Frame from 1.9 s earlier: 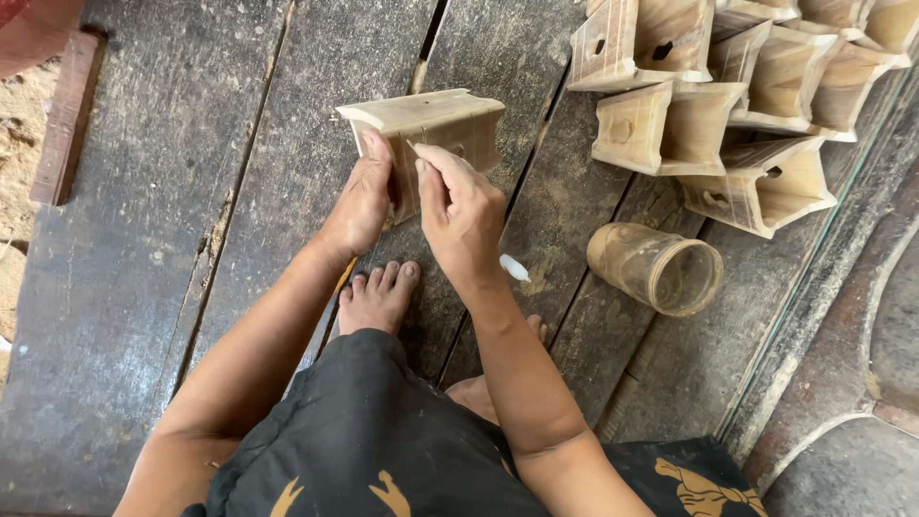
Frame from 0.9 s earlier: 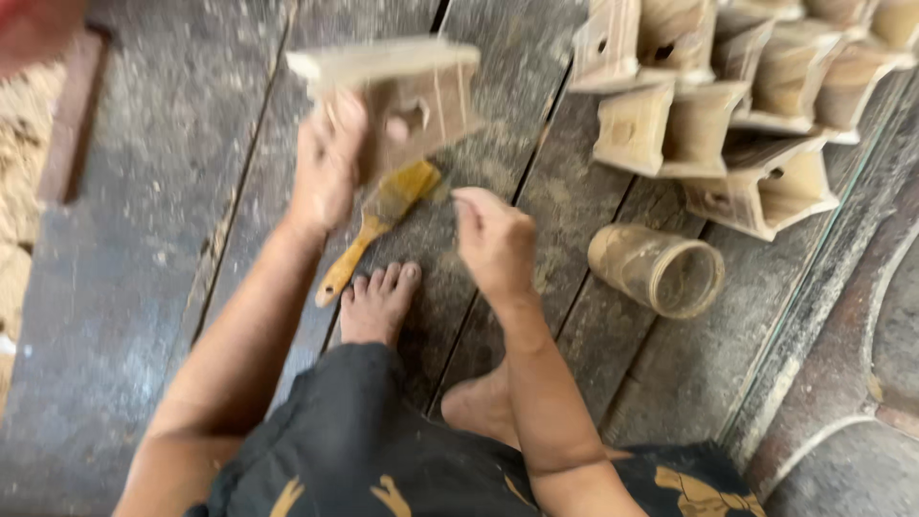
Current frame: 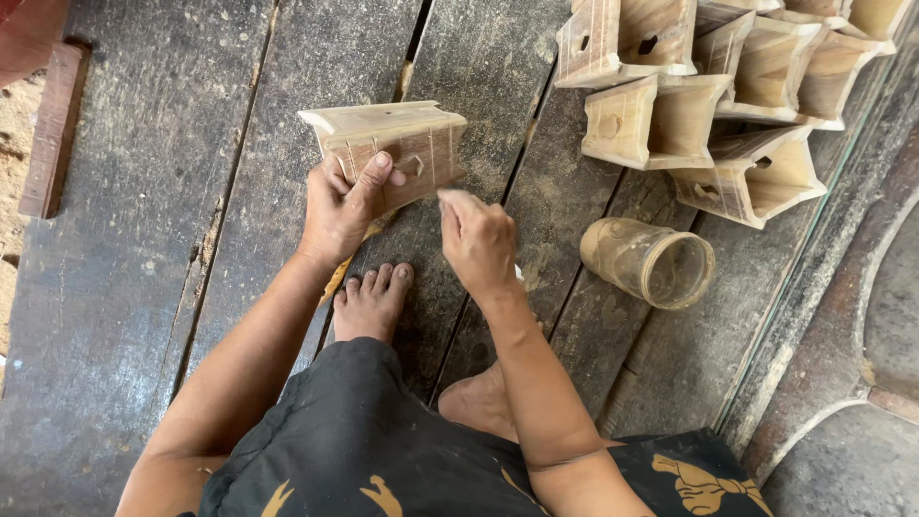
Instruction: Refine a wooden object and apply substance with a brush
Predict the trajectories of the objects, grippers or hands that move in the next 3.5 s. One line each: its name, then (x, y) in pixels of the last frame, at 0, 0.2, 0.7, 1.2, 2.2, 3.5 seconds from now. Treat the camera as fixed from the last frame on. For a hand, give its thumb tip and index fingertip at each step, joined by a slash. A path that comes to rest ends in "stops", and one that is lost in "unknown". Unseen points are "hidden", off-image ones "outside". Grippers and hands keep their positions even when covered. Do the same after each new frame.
tapered hollow wooden holder: (391, 151) (401, 157) (418, 169) (423, 169) (426, 201) (418, 194)
left hand: (396, 159)/(401, 174) (405, 165)/(405, 181) (425, 180)/(419, 190) (431, 188)/(425, 202) (403, 181)/(416, 218) (398, 192)/(400, 211)
right hand: (449, 215)/(438, 207) (443, 251)/(435, 247) (488, 193)/(481, 181) (481, 213)/(475, 201) (489, 239)/(483, 235) (465, 252)/(453, 250)

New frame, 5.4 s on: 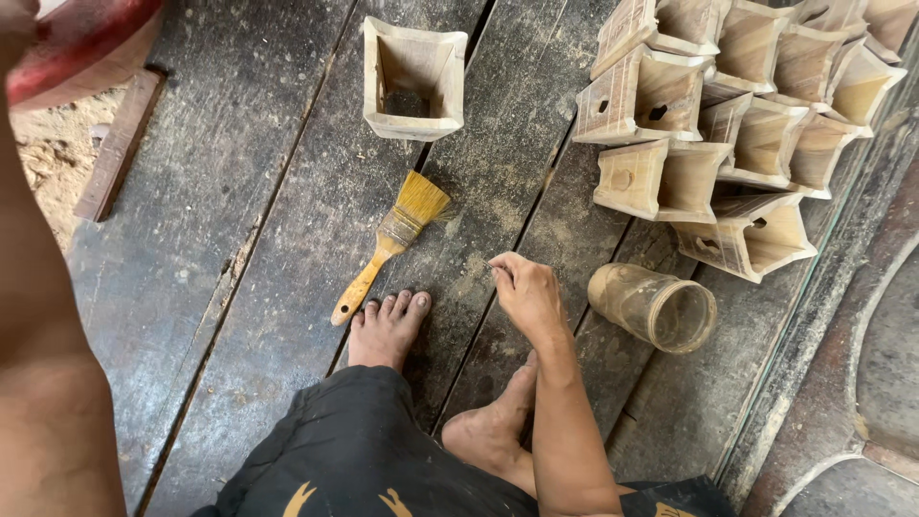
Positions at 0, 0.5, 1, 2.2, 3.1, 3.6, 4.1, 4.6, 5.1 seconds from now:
tapered hollow wooden holder: hidden hidden hidden (410, 214) (413, 215) (414, 215) (414, 216) (430, 221) (431, 222)
right hand: (501, 281)/(491, 276) (511, 279)/(502, 273) (514, 264)/(508, 262) (456, 238)/(451, 225) (482, 247)/(474, 236) (473, 239)/(466, 227) (471, 292)/(461, 295) (436, 243)/(428, 231) (435, 270)/(425, 263)

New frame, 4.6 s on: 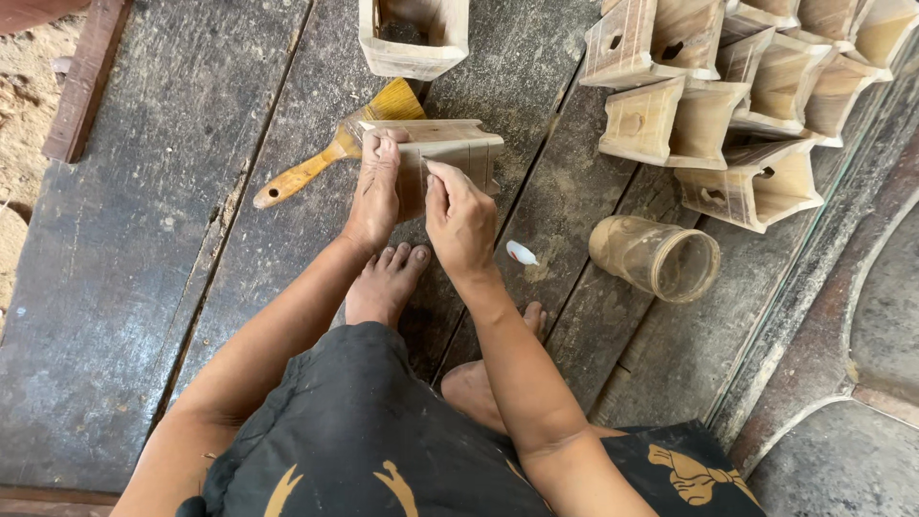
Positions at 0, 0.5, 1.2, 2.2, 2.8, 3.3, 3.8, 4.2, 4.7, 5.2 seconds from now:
tapered hollow wooden holder: (431, 162) (432, 163) (438, 151) (437, 164) (433, 157) (432, 167) (446, 164) (444, 183) (436, 161) (435, 161)
left hand: (387, 146)/(407, 145) (382, 141)/(403, 146) (368, 142)/(413, 142) (374, 143)/(414, 149) (375, 125)/(411, 137) (384, 141)/(402, 149) (425, 192)/(405, 148) (421, 170)/(408, 137) stops
right hand: (438, 184)/(429, 171) (436, 217)/(426, 209) (414, 183)/(406, 168) (439, 182)/(430, 168) (430, 274)/(428, 274) (479, 179)/(473, 167) (502, 235)/(495, 227) (516, 214)/(506, 204) (492, 182)/(484, 169) (481, 207)/(472, 194)

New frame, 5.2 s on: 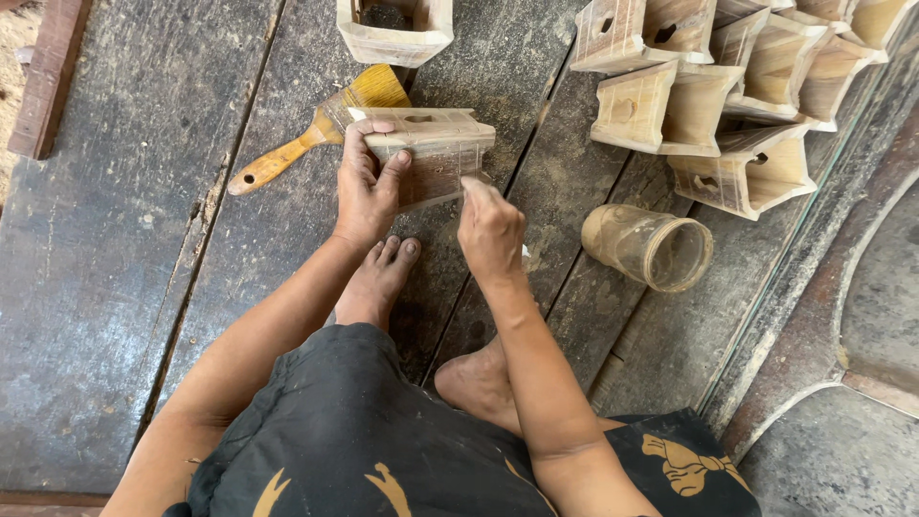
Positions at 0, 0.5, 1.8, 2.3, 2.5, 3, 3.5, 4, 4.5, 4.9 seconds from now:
tapered hollow wooden holder: (424, 154) (428, 155) (428, 152) (429, 149) (425, 153) (414, 149) (414, 145) (419, 150) (429, 186) (419, 166)
left hand: (405, 162)/(389, 141) (383, 156)/(394, 141) (365, 158)/(390, 146) (370, 155)/(396, 145) (366, 147)/(391, 138) (371, 140)/(385, 136) (407, 155)/(379, 135) (406, 182)/(382, 163) (419, 193)/(417, 182) (419, 183)/(416, 180)
right hand: (472, 200)/(463, 187) (454, 201)/(444, 188) (402, 190)/(394, 174) (403, 192)/(394, 173) (410, 214)/(399, 199) (483, 200)/(470, 189) (482, 169)/(475, 154) (472, 234)/(462, 230) (505, 205)/(493, 196) (468, 180)/(461, 167)

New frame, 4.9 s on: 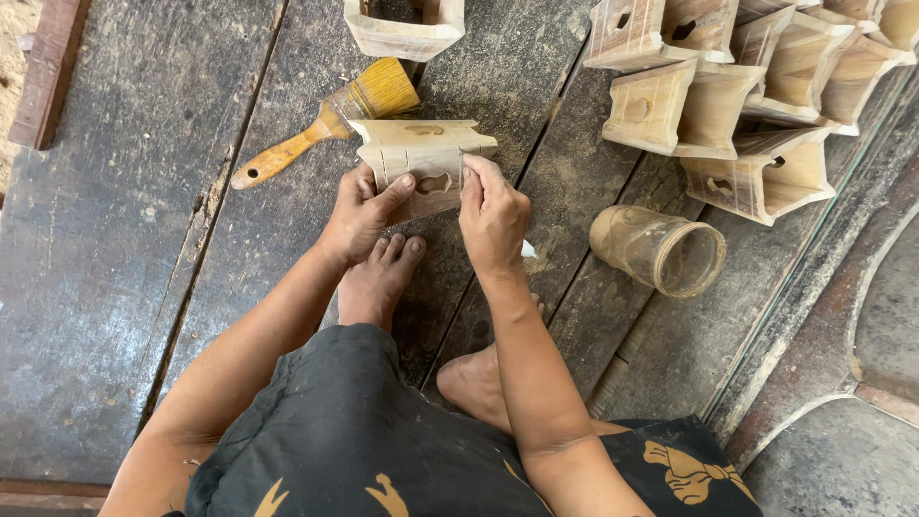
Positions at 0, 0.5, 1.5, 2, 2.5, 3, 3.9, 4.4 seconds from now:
left hand: (423, 183)/(420, 180) (413, 190)/(409, 191) (419, 183)/(416, 183) (419, 177)/(415, 175) (364, 160)/(407, 168) (363, 174)/(415, 184) (372, 161)/(422, 171) (350, 148)/(413, 164)
right hand: (474, 179)/(467, 166) (471, 213)/(461, 201) (490, 189)/(481, 177) (470, 247)/(464, 243) (426, 190)/(418, 175) (420, 209)/(411, 192) (426, 256)/(421, 251) (408, 194)/(401, 180)

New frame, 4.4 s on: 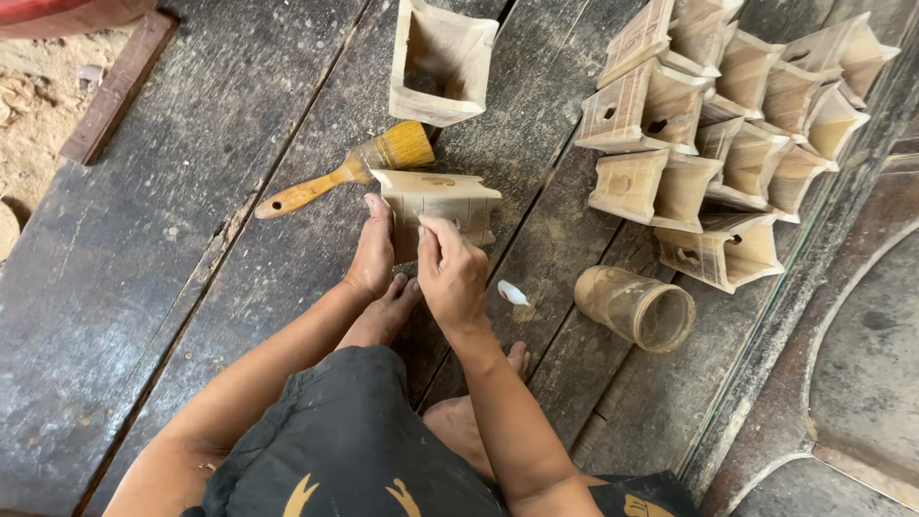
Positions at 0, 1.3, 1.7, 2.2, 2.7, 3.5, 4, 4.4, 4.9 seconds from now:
tapered hollow wooden holder: (437, 210) (438, 208) (444, 217) (436, 191) (434, 199) stops
left hand: (383, 192)/(430, 212) (389, 193)/(424, 201) (387, 200)/(420, 206) (405, 228)/(412, 192) (421, 213)/(411, 202) (427, 217)/(410, 216) (407, 205)/(418, 203) (411, 209)/(417, 192) (413, 210)/(413, 200)
right hand: (428, 235)/(422, 223) (437, 226)/(431, 213) (435, 287)/(427, 280) (501, 267)/(492, 259) (481, 219)/(474, 208) (473, 245)/(465, 236) (455, 237)/(447, 226) (438, 216)/(429, 204) (434, 248)/(425, 240)

